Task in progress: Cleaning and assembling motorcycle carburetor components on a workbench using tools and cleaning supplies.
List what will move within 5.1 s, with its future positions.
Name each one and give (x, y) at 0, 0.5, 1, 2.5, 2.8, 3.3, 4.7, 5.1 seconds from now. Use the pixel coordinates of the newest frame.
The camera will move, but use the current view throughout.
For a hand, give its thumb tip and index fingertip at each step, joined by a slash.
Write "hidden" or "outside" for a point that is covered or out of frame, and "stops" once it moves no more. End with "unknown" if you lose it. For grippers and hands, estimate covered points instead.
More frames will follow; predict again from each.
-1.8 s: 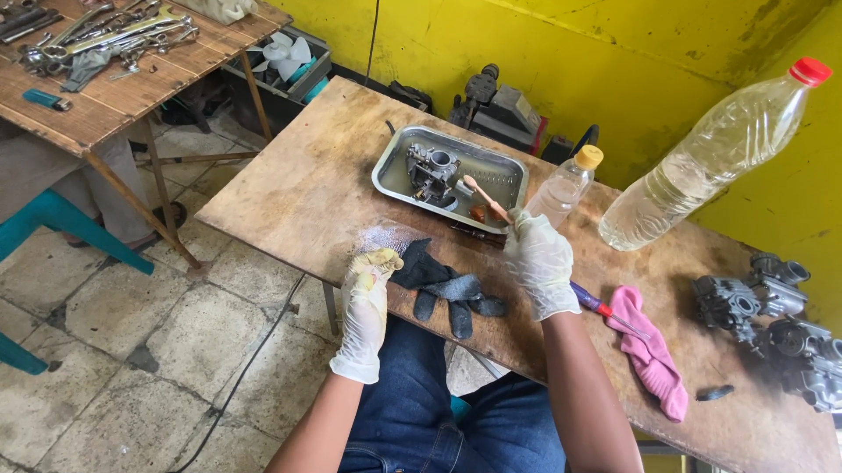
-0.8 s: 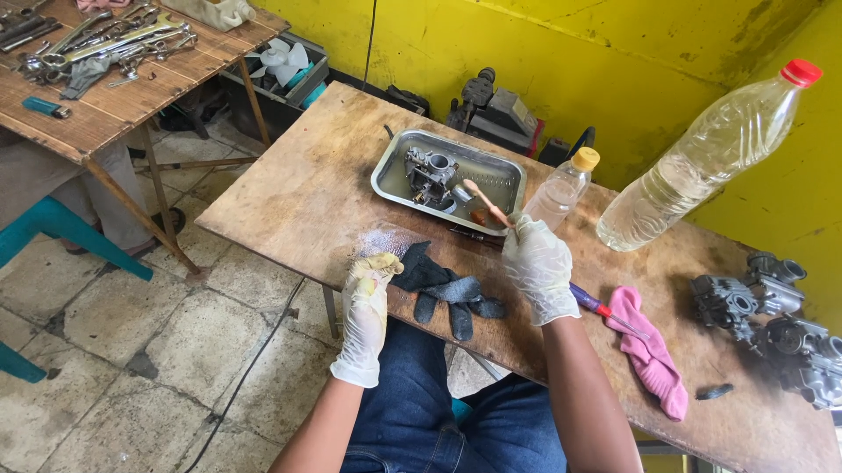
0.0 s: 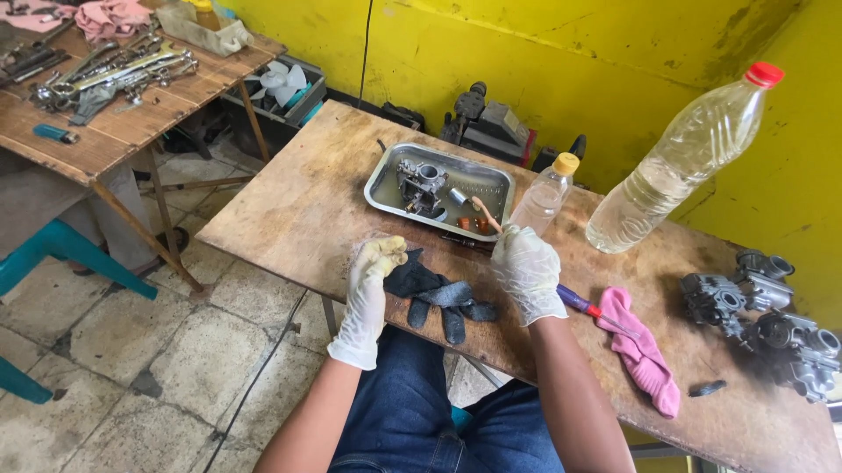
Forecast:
small silver metal cylinder (throttle slide): (458, 196) (458, 196) hidden hidden hidden (478, 187) (414, 270) (412, 270)
left hand: (388, 258)/(398, 240) (474, 214)/(467, 174) (471, 191)/(459, 167) (463, 190)/(464, 190) (473, 192)/(473, 189) (479, 179)/(481, 172) (419, 288)/(415, 248) (416, 284)/(406, 239)

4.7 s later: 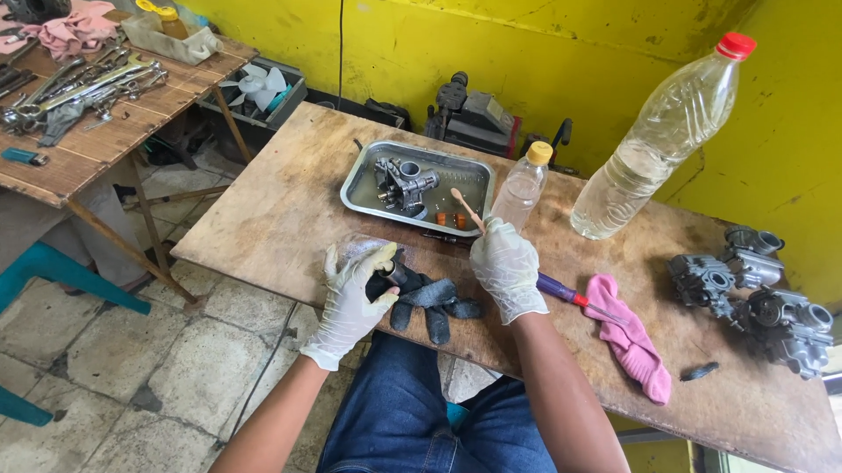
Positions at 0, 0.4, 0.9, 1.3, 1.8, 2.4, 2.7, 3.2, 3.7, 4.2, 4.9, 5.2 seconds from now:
pink toothbrush: (474, 215) (474, 216) (439, 268) (409, 293) (399, 308) (397, 313) (406, 302) (407, 301) (434, 295) (433, 300) stops
small silver metal cylinder (throttle slide): (393, 272) (391, 272) (381, 283) (379, 280) (379, 277) (380, 278) (375, 281) (375, 282) (379, 281) (382, 285) (370, 285) (373, 285)
left hand: (400, 290)/(391, 250) (397, 286)/(382, 241) (400, 289)/(391, 255) (398, 290)/(387, 251) (401, 288)/(387, 251) (403, 292)/(387, 252) (400, 287)/(385, 251) (395, 290)/(387, 251) (399, 291)/(382, 248) (401, 292)/(387, 264) (393, 286)/(384, 269) (397, 289)/(382, 275)
right hand: (484, 238)/(487, 227) (486, 242)/(487, 228) (465, 307)/(455, 279) (442, 330)/(427, 301) (435, 341)/(422, 314) (425, 350)/(417, 321) (434, 343)/(427, 313) (439, 340)/(427, 309) (463, 336)/(451, 305) (464, 341)/(453, 313) stops

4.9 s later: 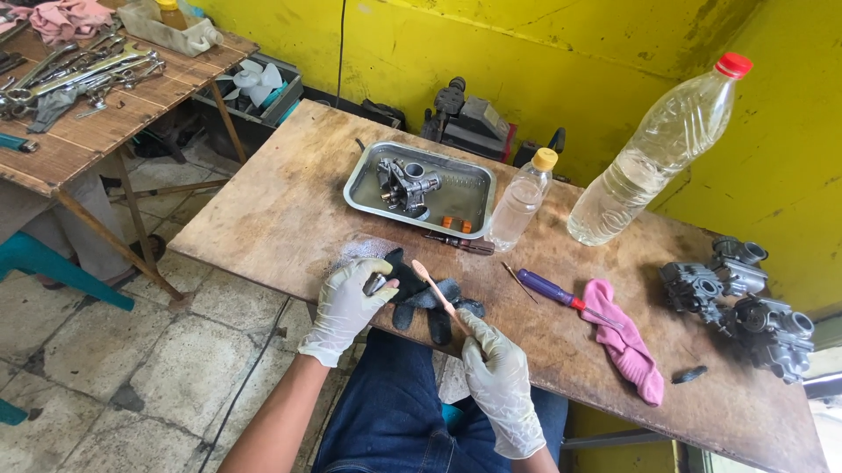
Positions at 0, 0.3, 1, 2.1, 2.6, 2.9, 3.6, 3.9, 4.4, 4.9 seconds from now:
pink toothbrush: (443, 301) (442, 301) (443, 301) (413, 301) (414, 297) (416, 303) (423, 303) (419, 295) (423, 304) (424, 305)
small silver metal cylinder (throttle slide): (375, 284) (378, 284) (367, 288) (391, 267) stops
left hand: (398, 286)/(390, 269) (401, 289)/(387, 274) (390, 283)/(375, 283) (422, 285)/(394, 264) (421, 283)/(390, 269) (420, 283)/(389, 269) (419, 284)/(391, 271) (423, 284)/(392, 272) (419, 284)/(390, 272) (423, 291)/(405, 261)
right hand: (472, 342)/(462, 313) (473, 343)/(462, 312) (474, 342)/(464, 312) (442, 339)/(431, 310) (443, 334)/(432, 308) (448, 343)/(431, 313) (458, 339)/(442, 309) (451, 332)/(436, 306) (456, 340)/(441, 313) (452, 346)/(441, 318)

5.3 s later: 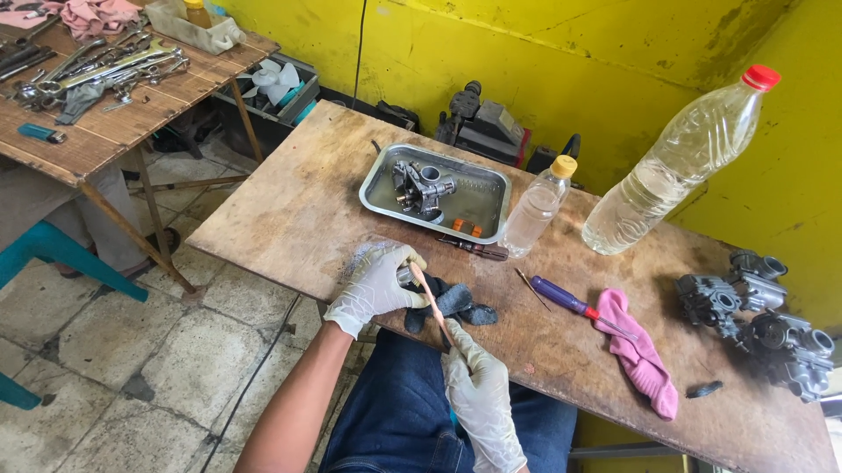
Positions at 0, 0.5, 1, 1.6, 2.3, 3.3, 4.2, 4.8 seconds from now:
pink toothbrush: (434, 306) (431, 308) (427, 310) (427, 310) (447, 309) (392, 307) stops
small silver metal cylinder (throttle slide): (405, 276) (406, 276) (409, 277) (411, 275) (407, 274) (352, 251) (362, 251) (363, 252)
left hand: (425, 300)/(423, 272) (430, 317)/(430, 258) (438, 306)/(413, 277) (440, 302)/(412, 273) (436, 282)/(435, 272) (329, 218)/(366, 224) (356, 226)/(372, 230) (357, 227)/(372, 231)
right hand: (450, 352)/(449, 323) (446, 350)/(442, 323) (438, 352)/(439, 327) (436, 357)/(436, 323) (455, 352)/(457, 323) (416, 353)/(411, 320) (400, 330)/(399, 305) (388, 330)/(397, 304)

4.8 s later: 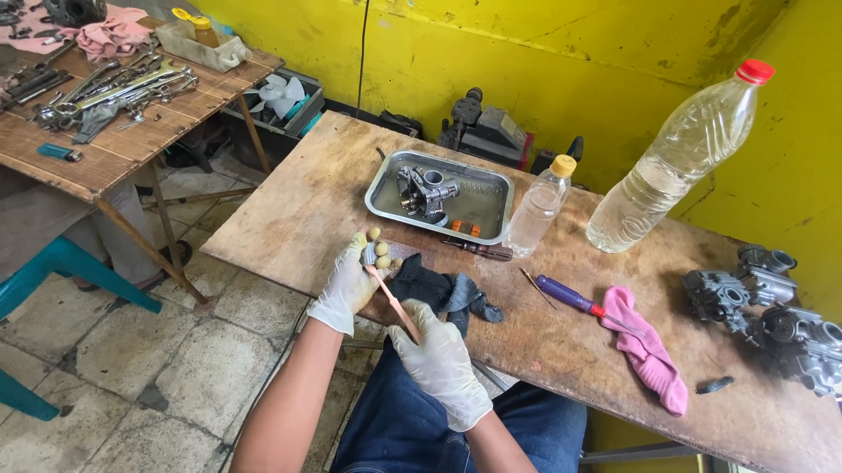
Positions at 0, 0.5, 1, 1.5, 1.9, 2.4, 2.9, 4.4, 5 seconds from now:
pink toothbrush: (393, 302) (392, 306) (401, 297) (390, 306) (397, 297) (389, 307) (390, 308) (394, 291) (432, 273)
left hand: (362, 231)/(377, 234) (363, 233)/(375, 236) (368, 232)/(381, 238) (363, 235)/(376, 239) (375, 237)/(388, 238) (371, 237)/(381, 237) (373, 237)/(385, 237) (366, 238)/(371, 219) (374, 239)/(378, 216)
right hand: (394, 330)/(402, 305) (400, 323)/(396, 310) (412, 322)/(415, 302) (396, 325)/(383, 331) (417, 312)/(413, 290) (396, 324)/(397, 348) (402, 342)/(404, 318) (403, 325)/(402, 293) (441, 304)/(438, 283)

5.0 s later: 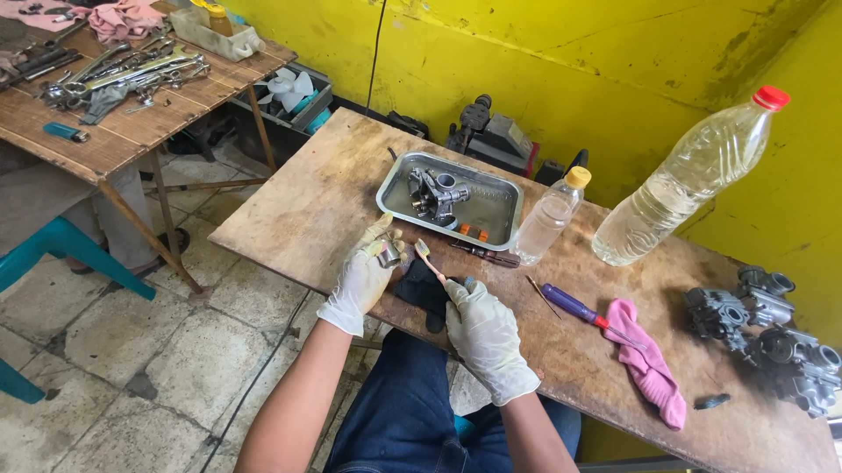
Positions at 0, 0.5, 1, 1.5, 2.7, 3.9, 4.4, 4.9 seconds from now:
pink toothbrush: (439, 276) (437, 280) (451, 304) stops
small silver metal cylinder (throttle slide): (388, 255) (395, 260) (404, 261) hidden hidden hidden hidden hidden
left hand: (384, 238)/(388, 216) (383, 239)/(402, 219) (374, 228)/(410, 221) (364, 225)/(405, 223) (369, 229)/(409, 225) stops
right hand: (448, 307)/(447, 286) (427, 287)/(429, 251) (408, 279)/(411, 253) (471, 217)/(489, 210) (447, 222)/(466, 216) (450, 220)/(468, 213) (437, 228)/(462, 222) (449, 221)/(469, 219)

